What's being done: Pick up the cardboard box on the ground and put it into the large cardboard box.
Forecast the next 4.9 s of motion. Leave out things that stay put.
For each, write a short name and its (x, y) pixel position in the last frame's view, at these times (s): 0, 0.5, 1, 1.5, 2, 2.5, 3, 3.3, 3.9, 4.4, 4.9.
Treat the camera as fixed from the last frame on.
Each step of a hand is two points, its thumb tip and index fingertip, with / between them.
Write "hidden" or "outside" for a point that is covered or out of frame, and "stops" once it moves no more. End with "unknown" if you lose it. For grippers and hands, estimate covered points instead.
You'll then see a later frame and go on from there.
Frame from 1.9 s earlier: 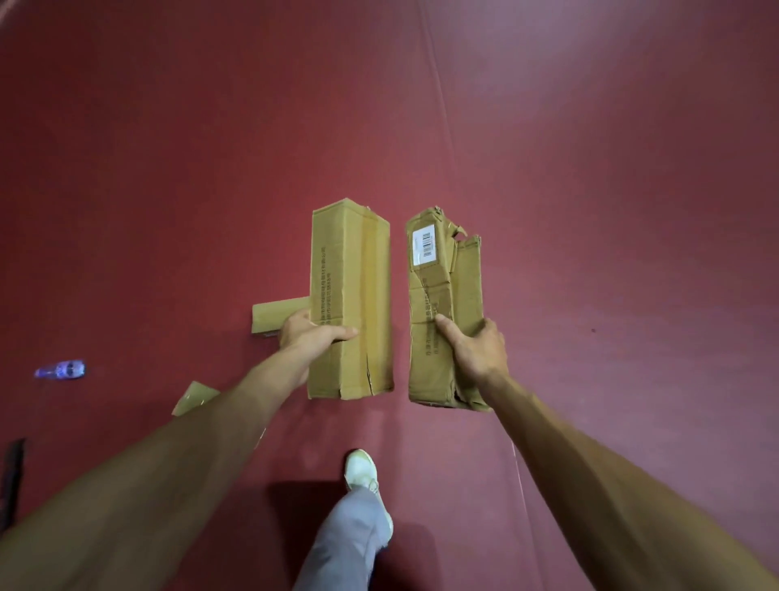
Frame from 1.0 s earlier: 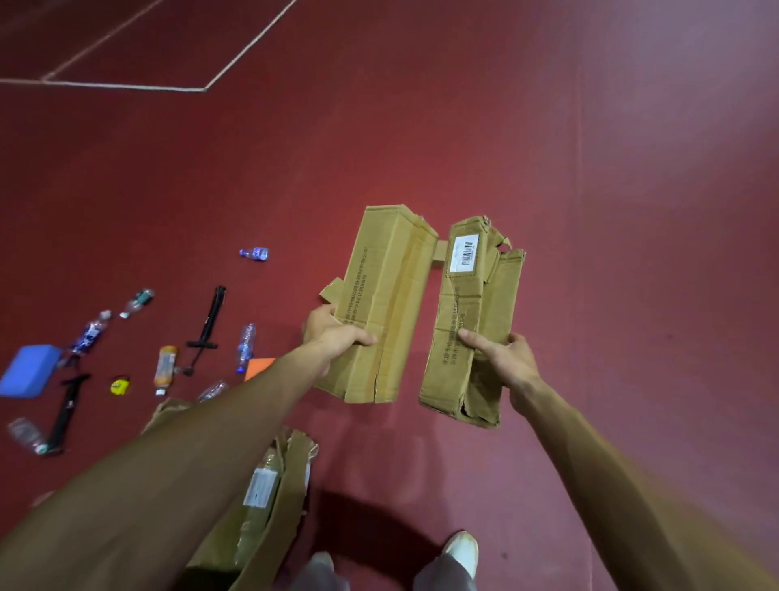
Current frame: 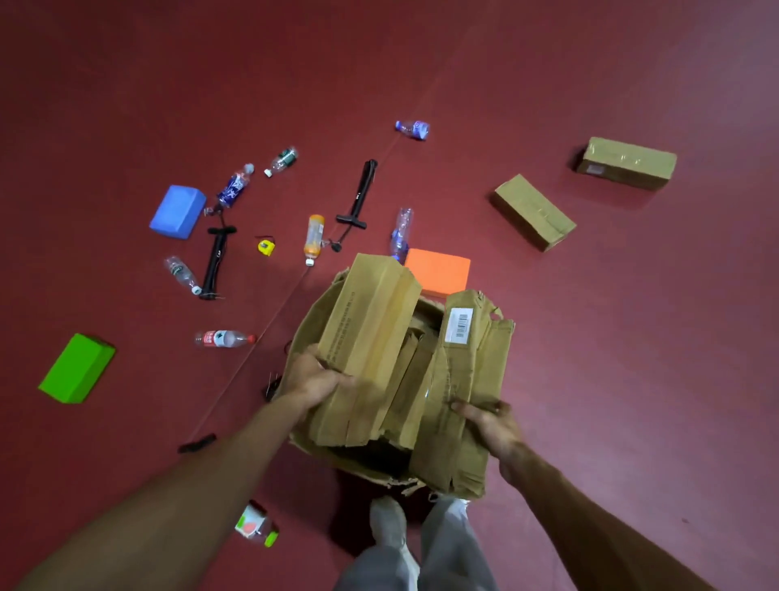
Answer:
long taped cardboard box: (365, 350) (370, 370) (348, 385) stops
crumpled cardboard box with barcode label: (463, 392) (440, 391) (423, 391) stops
long cardboard box with split tape seam: (533, 212) (533, 212) (533, 212) (533, 212) (533, 212) (533, 212) (539, 207) (547, 188) (566, 166) (573, 167) (589, 84)
long intact cardboard box with barcode label: (627, 162) (627, 162) (627, 162) (627, 162) (627, 162) (627, 162) (627, 162) (627, 162) (632, 155) (627, 162) (663, 67)
left hand: (360, 382)/(337, 356) (330, 373)/(318, 349) (424, 292)/(430, 281) (705, 125)/(715, 116) (634, 41)/(632, 50) (577, 109)/(574, 119) (532, 205)/(530, 211) (540, 183)/(529, 189) (570, 158)/(549, 165) (577, 156)/(555, 170) (596, 80)/(565, 90)
right hand: (455, 411)/(469, 406) (403, 416)/(435, 415) (493, 332)/(503, 325) outside (732, 41)/(723, 41) (621, 115)/(616, 116) (554, 197)/(550, 197) (556, 186)/(551, 187) (609, 170)/(627, 135) (616, 177)/(623, 147) (646, 67)/(663, 67)

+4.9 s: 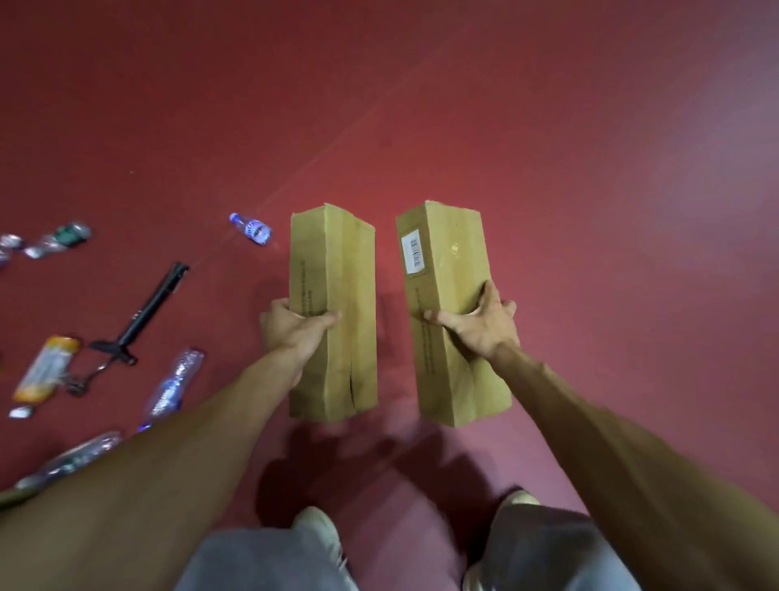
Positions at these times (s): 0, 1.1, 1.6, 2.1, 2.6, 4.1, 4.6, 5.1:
long cardboard box with split tape seam: (332, 313) hidden outside outside outside outside stops
long intact cardboard box with barcode label: (453, 313) hidden hidden outside outside outside stops

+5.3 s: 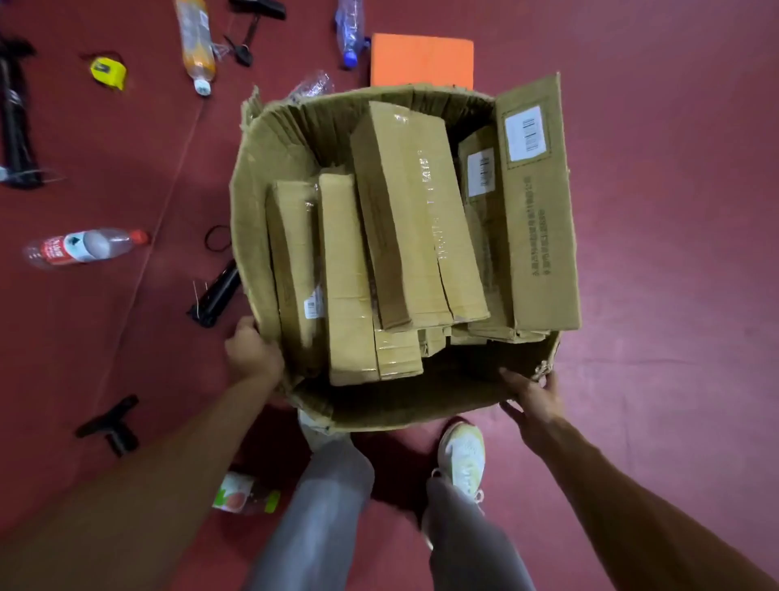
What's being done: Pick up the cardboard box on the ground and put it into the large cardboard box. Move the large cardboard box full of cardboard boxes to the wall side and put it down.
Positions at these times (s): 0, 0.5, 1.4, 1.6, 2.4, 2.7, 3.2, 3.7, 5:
large worn open cardboard box: (399, 258) (412, 275) (434, 285) (438, 287) (430, 296) (365, 280) hidden hidden hidden
left hand: (262, 336)/(258, 323) (296, 351)/(266, 350) (306, 364)/(285, 356) (300, 334)/(275, 324) (232, 335)/(231, 329) outside unknown
right hand: (499, 374)/(519, 363) (502, 387)/(512, 382) (561, 379)/(580, 361) (551, 373)/(572, 369) (606, 374)/(623, 324) (746, 338)/(745, 217) unknown

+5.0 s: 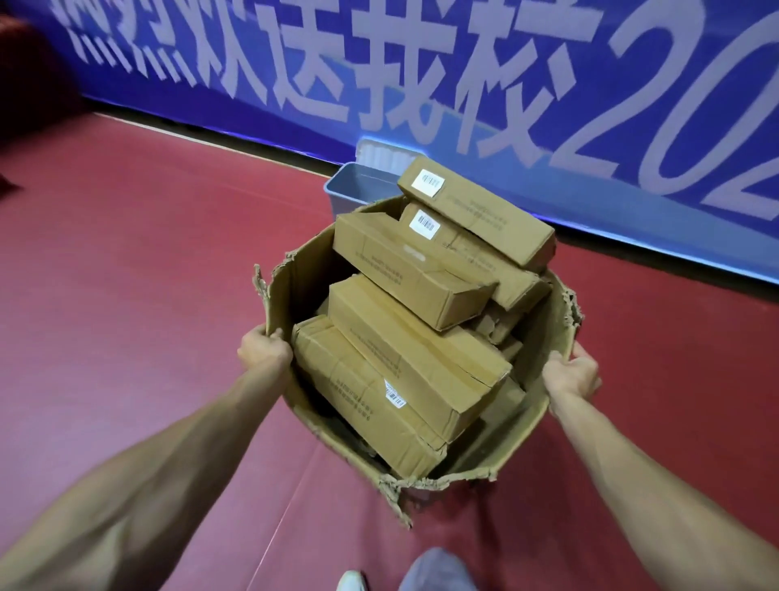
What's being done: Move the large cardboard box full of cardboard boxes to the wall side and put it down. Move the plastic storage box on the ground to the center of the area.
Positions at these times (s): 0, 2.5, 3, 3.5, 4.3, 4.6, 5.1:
large worn open cardboard box: (416, 344) (471, 230) stops
left hand: (274, 334)/(276, 329) (442, 185)/(440, 186) (460, 160)/(461, 164) (427, 113)/(429, 118) (354, 164)/(355, 168) (344, 186)/(340, 187) (335, 184)/(326, 182)

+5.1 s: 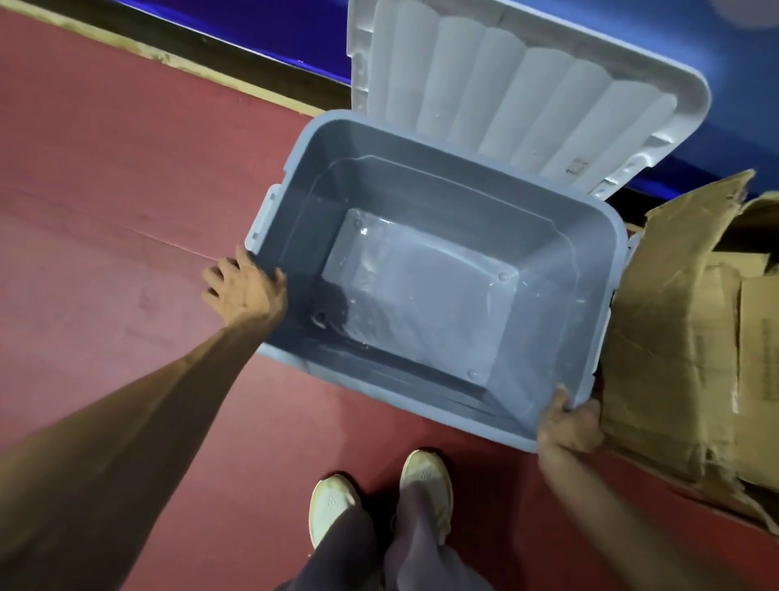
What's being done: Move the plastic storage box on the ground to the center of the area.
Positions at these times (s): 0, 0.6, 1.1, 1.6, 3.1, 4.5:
grey-blue plastic storage box: (432, 280) (271, 296) hidden hidden hidden hidden
left hand: (277, 270)/(239, 257) outside unknown
right hand: (566, 379)/(576, 408) (639, 271)/(649, 286) unknown

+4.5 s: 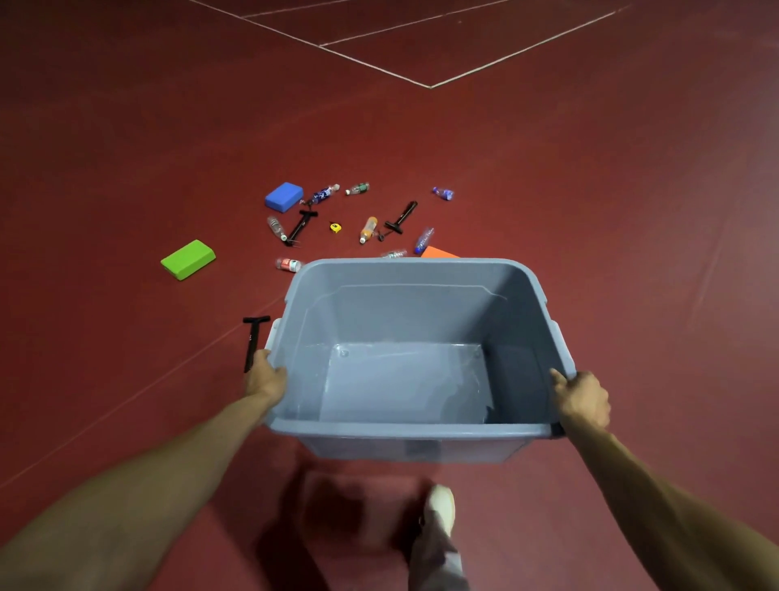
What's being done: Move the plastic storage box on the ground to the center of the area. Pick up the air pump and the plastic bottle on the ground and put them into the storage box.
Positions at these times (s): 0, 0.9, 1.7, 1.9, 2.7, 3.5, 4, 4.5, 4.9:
grey-blue plastic storage box: (416, 356) (391, 308) (397, 333) (403, 328) stops
black T-handle air pump: (253, 342) (253, 342) (253, 342) (253, 342) (253, 342) (251, 345) (269, 345) (296, 279) (351, 281)
plastic bottle with green cap and white label: (282, 368) (282, 368) (282, 368) (282, 368) (282, 368) (279, 367) (288, 346) (318, 270) (371, 301)
left hand: (277, 371)/(270, 357) (321, 290)/(315, 286) (351, 319)/(344, 316) (359, 294)/(355, 294) (241, 272)/(238, 273) (250, 343)/(241, 342) (273, 339)/(267, 343) (297, 281)/(297, 280) (348, 282)/(346, 282)
right hand: (554, 371)/(570, 388) (459, 271)/(468, 279) (451, 303)/(459, 303) (439, 286)/(444, 282) (296, 273)/(299, 271) (263, 371)/(282, 354) (281, 344)/(288, 339) (313, 267)/(322, 265) (365, 295)/(374, 294)

